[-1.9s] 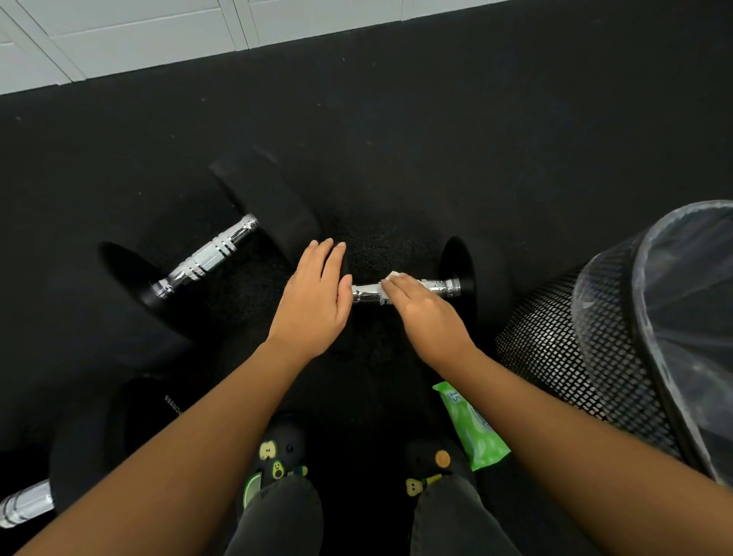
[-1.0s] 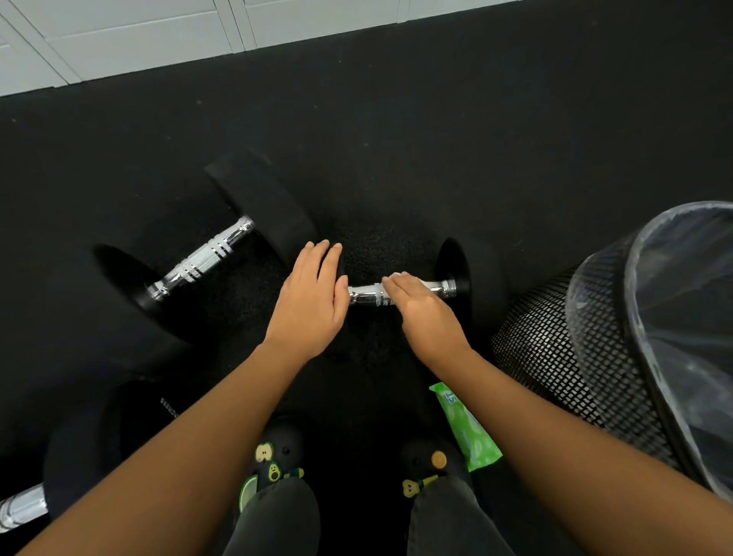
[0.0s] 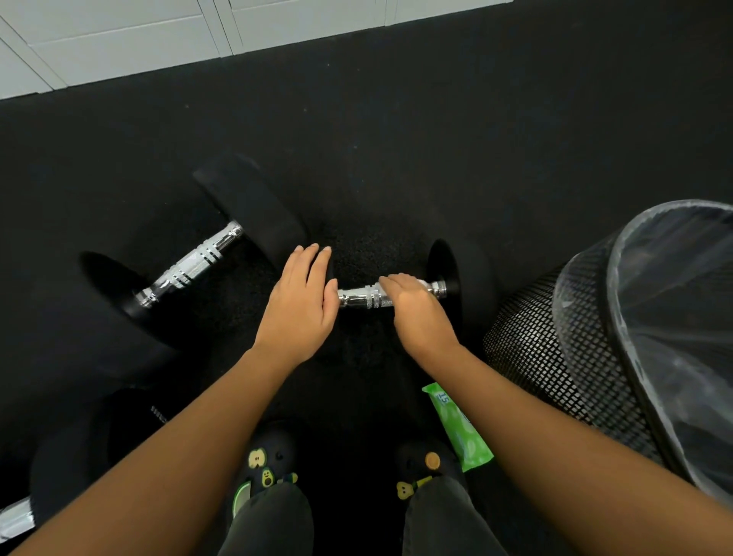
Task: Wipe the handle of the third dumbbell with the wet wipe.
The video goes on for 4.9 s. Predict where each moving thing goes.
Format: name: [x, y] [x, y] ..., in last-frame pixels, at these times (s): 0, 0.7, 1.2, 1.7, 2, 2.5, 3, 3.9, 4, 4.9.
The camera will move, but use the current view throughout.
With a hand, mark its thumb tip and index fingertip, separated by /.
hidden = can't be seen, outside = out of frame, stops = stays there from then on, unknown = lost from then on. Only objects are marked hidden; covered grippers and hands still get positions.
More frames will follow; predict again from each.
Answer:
white wet wipe: hidden [404, 263] [434, 289] [429, 289] [434, 284] [427, 283] [414, 307] [406, 313] [407, 309] [420, 276]
left hand: [333, 281]/[324, 254] [401, 265]/[413, 258] [430, 303]/[433, 269] [413, 304]/[416, 288] [429, 289]/[431, 277] [431, 313]/[422, 295] [421, 266]/[417, 288] [423, 265]/[410, 291] [428, 263]/[424, 291] [421, 269]/[412, 278]
right hand: [397, 295]/[382, 274] [416, 269]/[408, 242] [466, 256]/[465, 235] [469, 258]/[467, 242] stops

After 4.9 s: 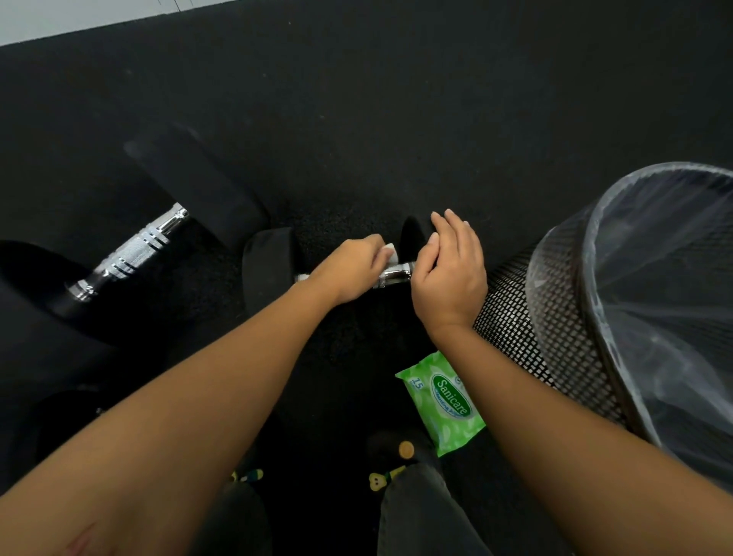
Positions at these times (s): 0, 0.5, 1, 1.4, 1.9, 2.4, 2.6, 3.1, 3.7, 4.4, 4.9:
white wet wipe: [389, 256] [376, 257] [363, 259] [358, 258] [352, 257] [345, 256] [325, 244] [315, 295] [327, 301] [328, 292] [322, 270]
left hand: [390, 249]/[381, 258] [345, 252]/[327, 254] [364, 252]/[346, 259] [344, 255]/[331, 259] [333, 273]/[328, 272] [347, 249]/[330, 266] [322, 226]/[309, 255] [297, 268]/[312, 253] [303, 262]/[305, 248] stops
right hand: [439, 237]/[440, 217] [439, 236]/[440, 216] [439, 236]/[441, 216] [438, 236]/[440, 216] [438, 235]/[439, 216] [436, 235]/[436, 215] [421, 228]/[420, 202] [320, 280]/[312, 275] [327, 310]/[317, 288] [318, 298]/[312, 281] [313, 276]/[321, 289]

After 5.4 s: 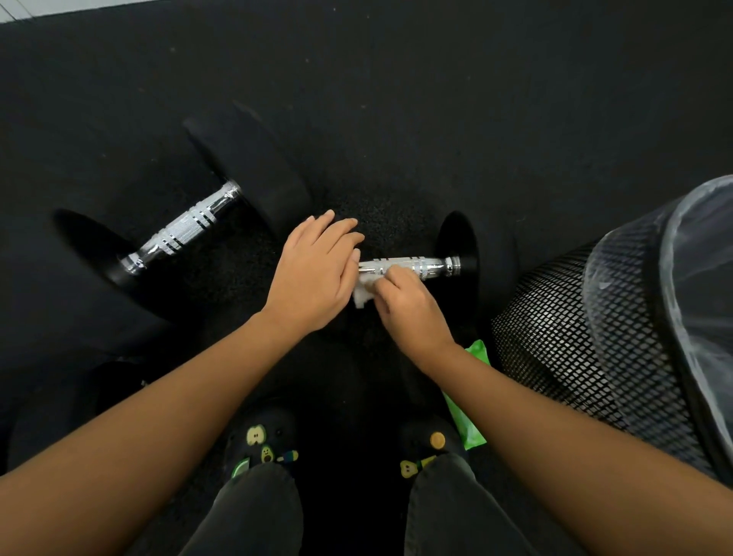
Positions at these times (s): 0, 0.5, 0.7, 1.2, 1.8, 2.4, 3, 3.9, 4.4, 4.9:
white wet wipe: [366, 288] [365, 266] [366, 270] [367, 294] [373, 271] [372, 286] [387, 287] [396, 288] [414, 279] [431, 286]
right hand: [382, 294]/[378, 291] [371, 284]/[373, 282] [372, 288]/[374, 286] [360, 293]/[354, 280] [409, 222]/[364, 243] [435, 231]/[378, 248] [398, 260]/[383, 259] [398, 305]/[398, 286] [420, 287]/[420, 265] [430, 293]/[437, 284]

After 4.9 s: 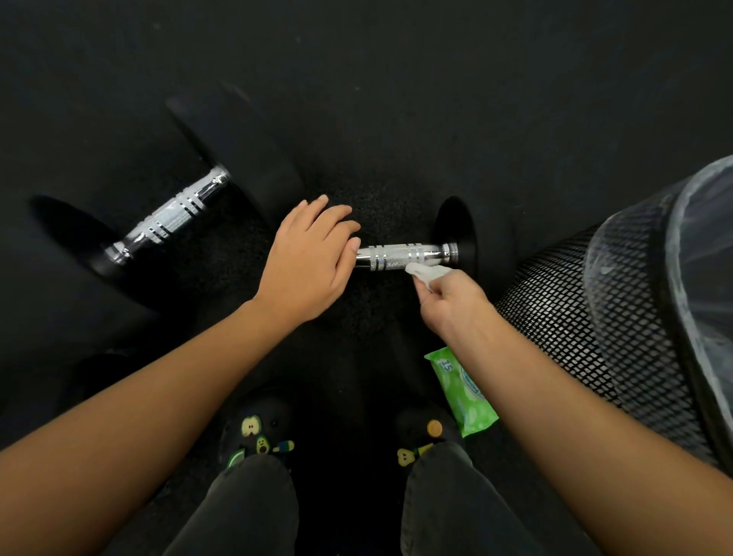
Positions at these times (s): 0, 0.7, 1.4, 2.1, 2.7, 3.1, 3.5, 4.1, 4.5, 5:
white wet wipe: [427, 273] [419, 241] [426, 266] [430, 277] [424, 267] [426, 269] [413, 258] [393, 258] [397, 258] [411, 274]
left hand: [351, 236]/[350, 226] [351, 235]/[351, 229] [393, 255]/[401, 244] [419, 265]/[430, 265] [428, 272]/[429, 257] [433, 278]/[438, 264] [415, 278]/[410, 260] [395, 279]/[400, 262] [400, 277]/[401, 261] [410, 282]/[409, 267]
right hand: [426, 280]/[433, 272] [434, 271]/[420, 233] [436, 271]/[431, 247] [474, 225]/[465, 204] [455, 230]/[460, 209] [460, 232]/[462, 199] [461, 233]/[471, 195] stops

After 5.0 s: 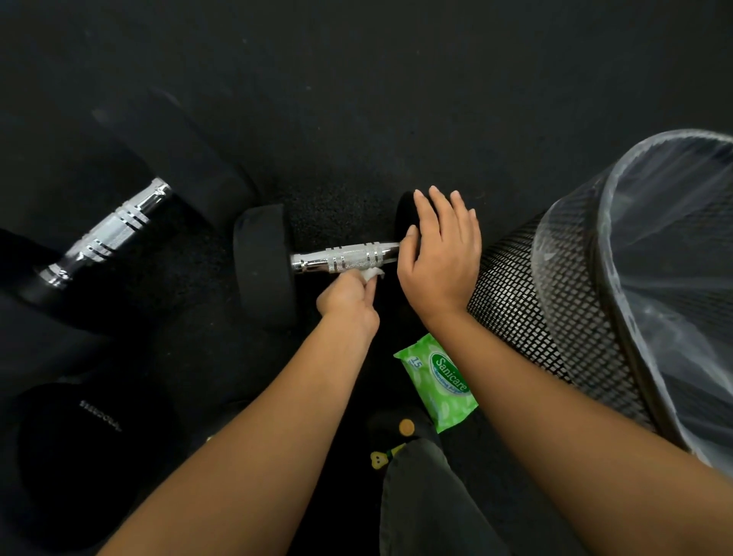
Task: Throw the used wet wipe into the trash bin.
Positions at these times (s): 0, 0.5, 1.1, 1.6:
white wet wipe: [370, 273] [378, 258] outside outside
left hand: [370, 281]/[368, 266] [381, 276]/[370, 245] outside outside
right hand: [418, 227]/[425, 193] [423, 214]/[421, 193] outside outside

